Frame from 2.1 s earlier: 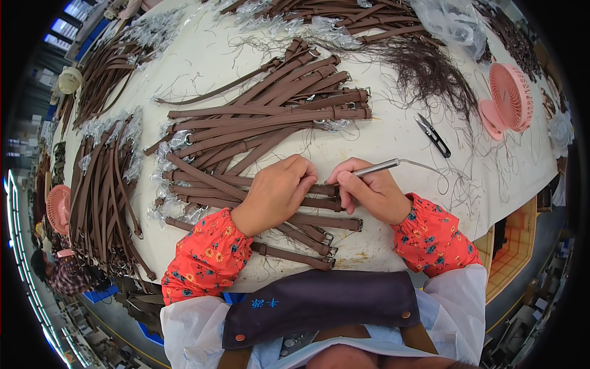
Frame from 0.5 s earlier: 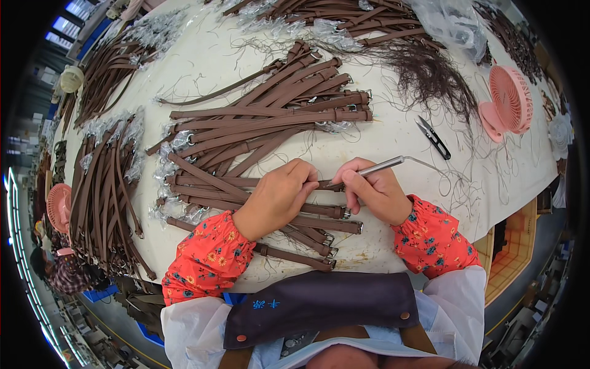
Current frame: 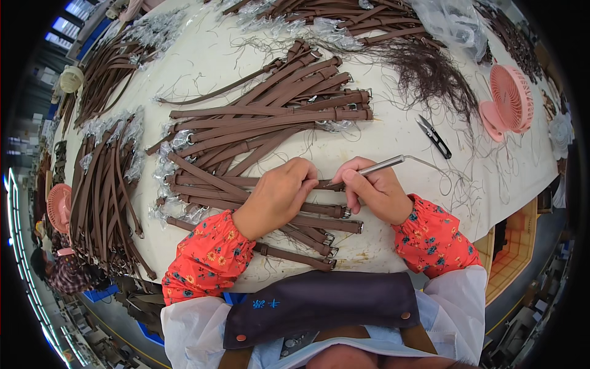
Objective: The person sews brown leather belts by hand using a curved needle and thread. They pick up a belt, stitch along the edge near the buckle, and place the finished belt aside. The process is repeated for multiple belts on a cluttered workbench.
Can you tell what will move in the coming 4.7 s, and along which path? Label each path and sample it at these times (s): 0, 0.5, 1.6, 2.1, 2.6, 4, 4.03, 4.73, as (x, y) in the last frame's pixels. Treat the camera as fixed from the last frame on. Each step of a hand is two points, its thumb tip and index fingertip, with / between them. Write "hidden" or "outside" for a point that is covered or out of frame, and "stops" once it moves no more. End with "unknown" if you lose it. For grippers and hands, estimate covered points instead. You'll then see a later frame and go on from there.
silver pen-shaped tool with cord: (378, 166) (380, 164) (381, 165) (385, 162) (361, 180) (358, 183) (358, 183) (378, 161)
brown leather belt with buckle: (249, 182) (249, 183) (245, 190) (276, 185) (276, 185) hidden hidden hidden
brown leather belt with buckle: (275, 123) (275, 123) (275, 123) (290, 144) (263, 163) (247, 161) stops
left hand: (312, 183)/(309, 177) (315, 180)/(314, 175) (315, 196)/(316, 189) (284, 154)/(292, 134) (256, 169)/(253, 135) (306, 183)/(309, 167) (307, 185)/(311, 170) (314, 176)/(317, 171)
right hand: (345, 172)/(337, 183) (347, 169)/(338, 179) (355, 165)/(343, 169) (361, 152)/(360, 137) (341, 181)/(338, 167) (340, 183)/(337, 167) (340, 181)/(337, 164) (351, 166)/(343, 178)

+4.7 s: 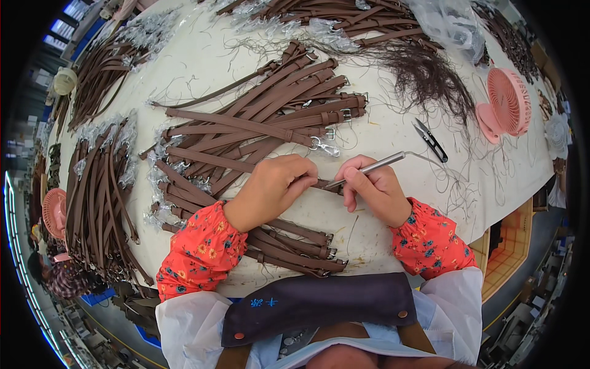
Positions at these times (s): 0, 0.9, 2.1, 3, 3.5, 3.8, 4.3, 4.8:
right hand: (348, 172)/(339, 183) (346, 172)/(338, 181) (348, 169)/(338, 177) (356, 162)/(344, 169) (351, 171)/(341, 180) stops

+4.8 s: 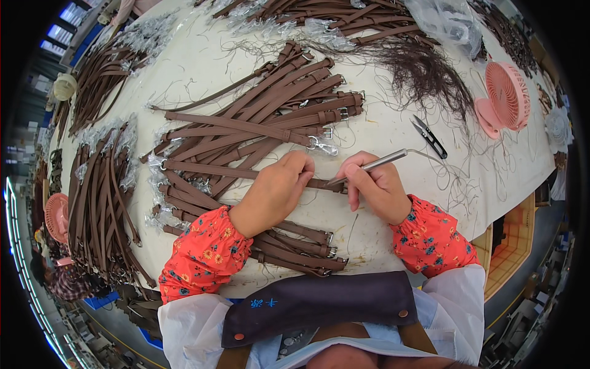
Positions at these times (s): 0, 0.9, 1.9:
silver pen-shaped tool with cord: (376, 162) (375, 161) (358, 170)
brown leather belt with buckle: (249, 174) (248, 174) (275, 209)
brown leather strap with silver clasp: (245, 126) (245, 126) (247, 146)
right hand: (348, 168)/(340, 181) (349, 167)/(340, 177) (337, 180)/(336, 159)

